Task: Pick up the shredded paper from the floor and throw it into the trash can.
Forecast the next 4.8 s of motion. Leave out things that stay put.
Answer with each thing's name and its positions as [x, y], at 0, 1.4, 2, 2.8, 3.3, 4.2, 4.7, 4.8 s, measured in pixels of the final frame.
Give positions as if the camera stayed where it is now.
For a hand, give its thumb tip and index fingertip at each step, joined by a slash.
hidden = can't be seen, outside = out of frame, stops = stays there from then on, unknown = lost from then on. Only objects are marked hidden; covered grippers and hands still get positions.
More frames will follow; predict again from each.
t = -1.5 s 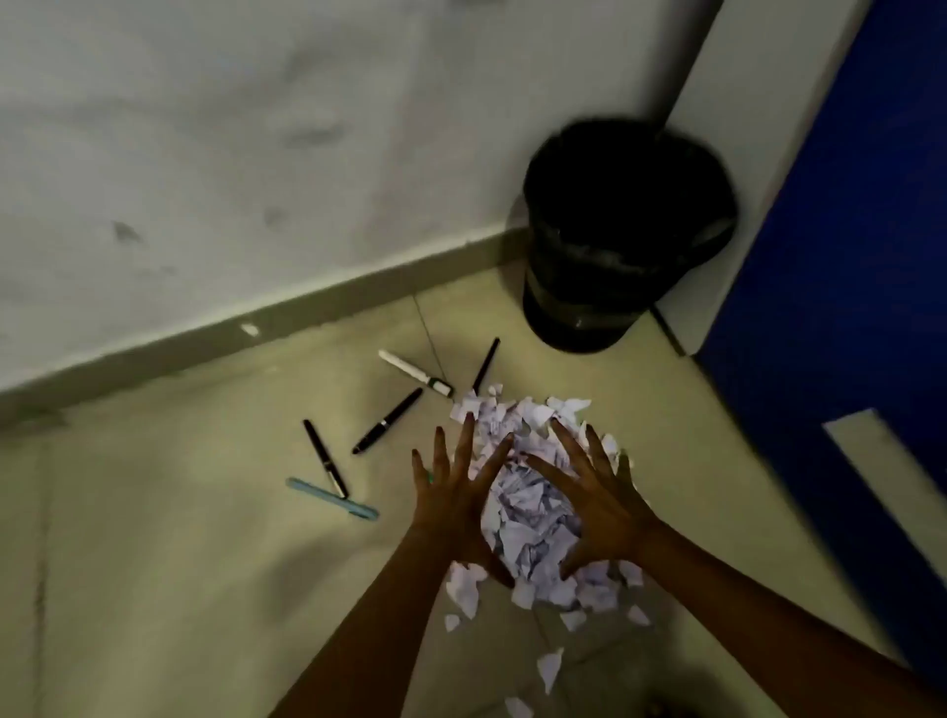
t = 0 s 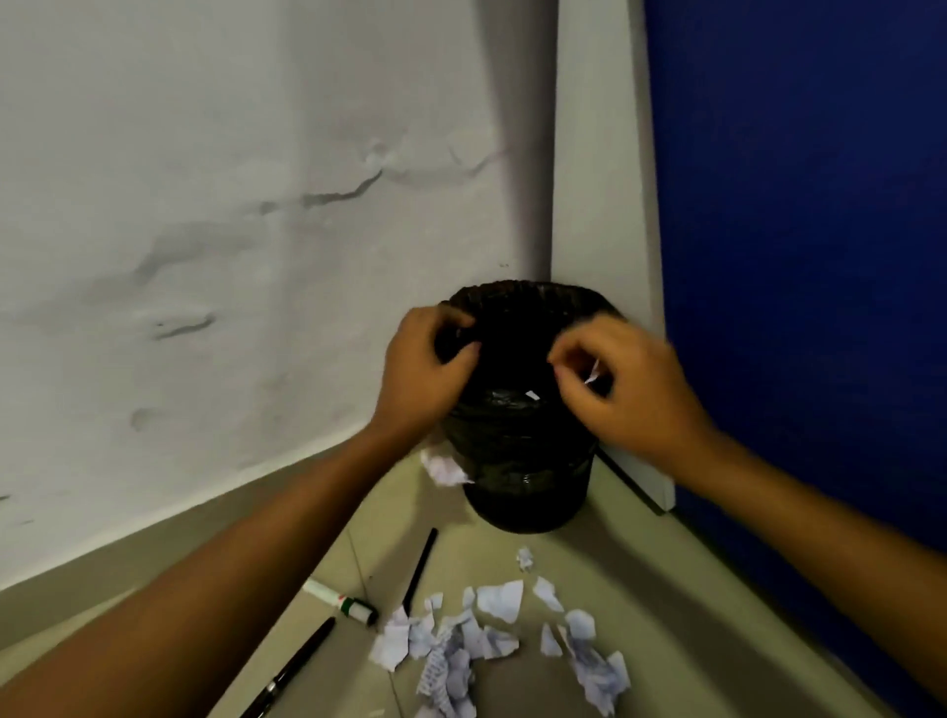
shredded white paper: [481, 644] outside outside outside [523, 295] outside outside outside
left hand: [465, 349]/[453, 327] outside/[434, 668] outside/[442, 715] [508, 711]/[505, 711] [518, 317]/[518, 300] outside outside outside
right hand: [560, 391]/[550, 383] outside/[473, 661] outside/[509, 693] outside/[445, 689] [536, 312]/[531, 296] outside/[496, 660] outside outside

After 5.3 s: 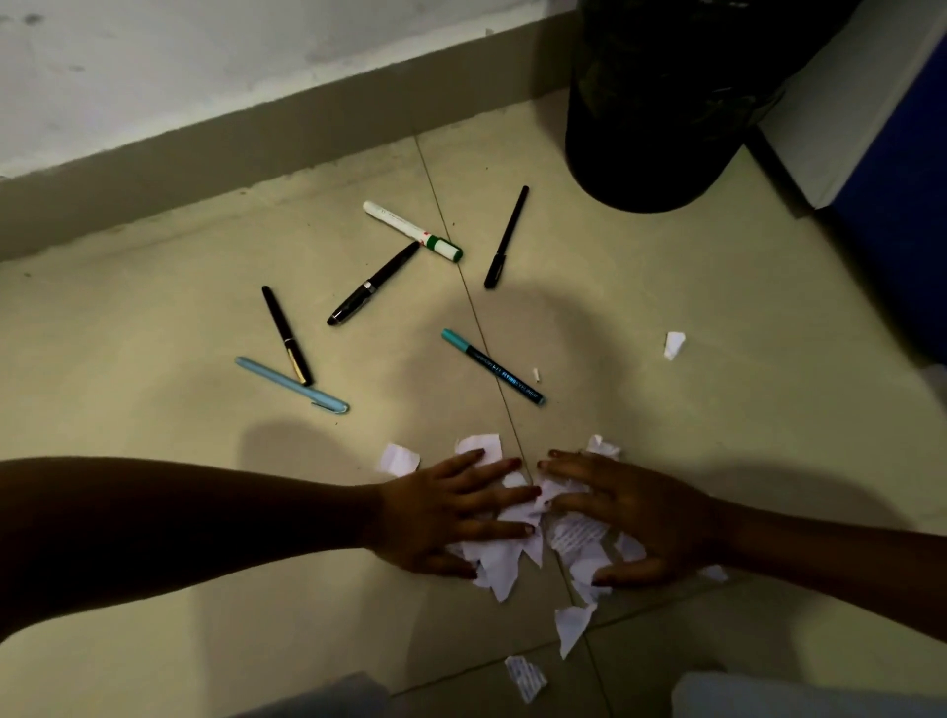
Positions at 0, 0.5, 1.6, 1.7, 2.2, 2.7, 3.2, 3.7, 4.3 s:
shredded white paper: [533, 526] [543, 530] [610, 379] [647, 279] outside hidden hidden hidden hidden
left hand: [477, 564]/[528, 511] [459, 603]/[473, 461] [580, 371]/[589, 352] [640, 254]/[623, 243] outside [595, 312]/[608, 266] [525, 470]/[530, 448] [525, 351]/[537, 342] [545, 384]/[553, 377]
right hand: [578, 566]/[539, 489] [629, 594]/[585, 481] [618, 361]/[601, 328] [662, 251]/[642, 215] outside [661, 315]/[650, 254] [680, 573]/[637, 506] [678, 430]/[665, 439] [654, 430]/[638, 427]

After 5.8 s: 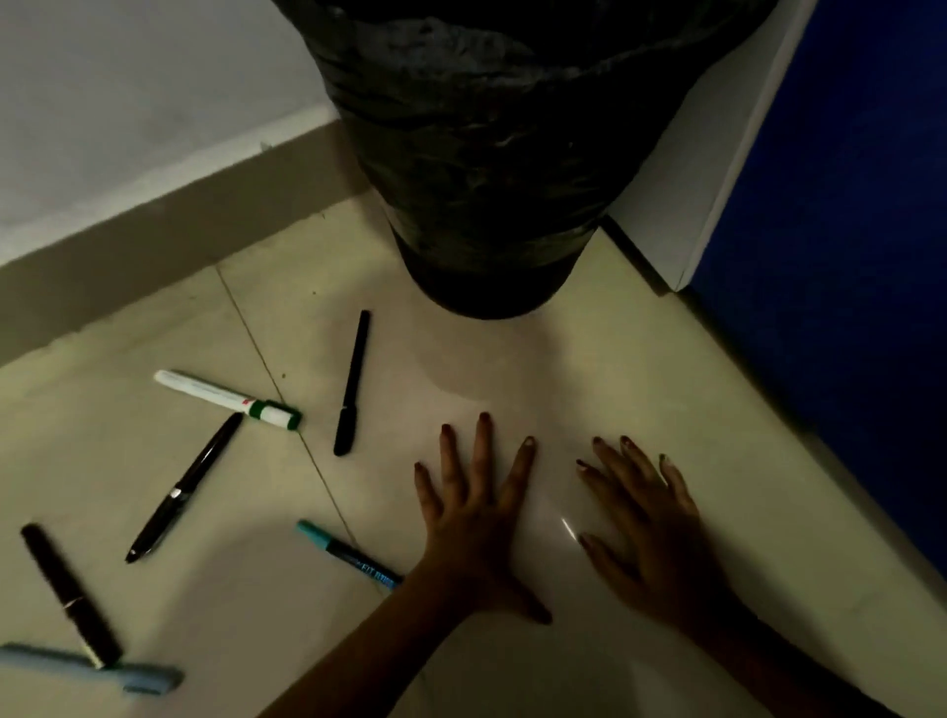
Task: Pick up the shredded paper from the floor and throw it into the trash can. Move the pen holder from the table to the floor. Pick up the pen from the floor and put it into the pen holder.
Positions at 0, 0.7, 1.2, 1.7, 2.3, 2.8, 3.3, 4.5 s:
black mesh pen holder: hidden hidden hidden hidden [141, 659] [179, 495] stops
light blue pen: [89, 668] [89, 668] [89, 668] [89, 668] [89, 668] [89, 668] [50, 677] outside

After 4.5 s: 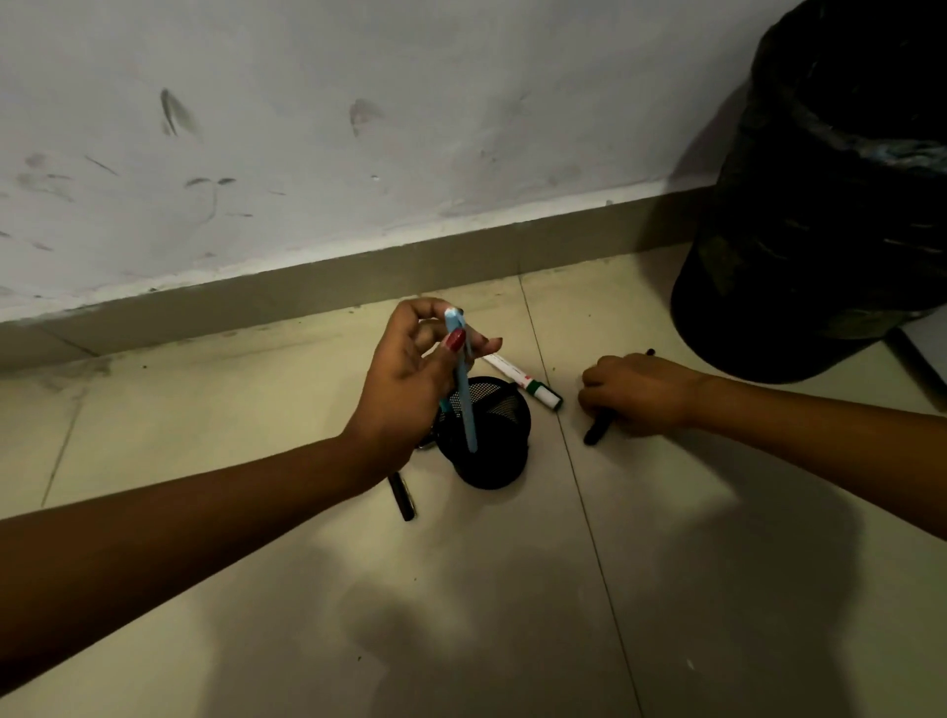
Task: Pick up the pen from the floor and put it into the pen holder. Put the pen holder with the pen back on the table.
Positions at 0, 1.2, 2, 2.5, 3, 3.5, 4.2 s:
black mesh pen holder: [487, 434] [487, 434] [487, 434] [487, 434] [483, 435] [527, 339] hidden
white marker with green cap: [524, 380] [524, 380] [548, 318] [503, 414] [504, 420] [551, 321] hidden
black marker with teal cap: hidden [466, 390] [466, 390] [466, 390] [457, 399] [518, 275] hidden
light blue pen: [462, 379] [479, 409] [479, 409] [479, 409] [489, 379] [546, 261] hidden
slim black pen: [614, 406] [495, 387] [495, 387] [495, 387] [502, 370] [574, 290] hidden
black pen with silver band: [452, 424] [452, 424] [402, 360] [431, 406] [476, 427] [523, 340] hidden
black pen with gold clip: [401, 496] [436, 371] [476, 394] [476, 394] [473, 389] [540, 294] hidden
left hand: [464, 333]/[468, 316] [443, 362]/[455, 357] [365, 347]/[365, 344] [438, 411]/[446, 388] [435, 458]/[429, 416] [455, 461]/[452, 426] unknown
right hand: [610, 417]/[590, 410] [538, 302]/[524, 312] [543, 296]/[553, 285] [497, 395]/[485, 362] [500, 480]/[476, 377] [501, 371]/[533, 287] unknown

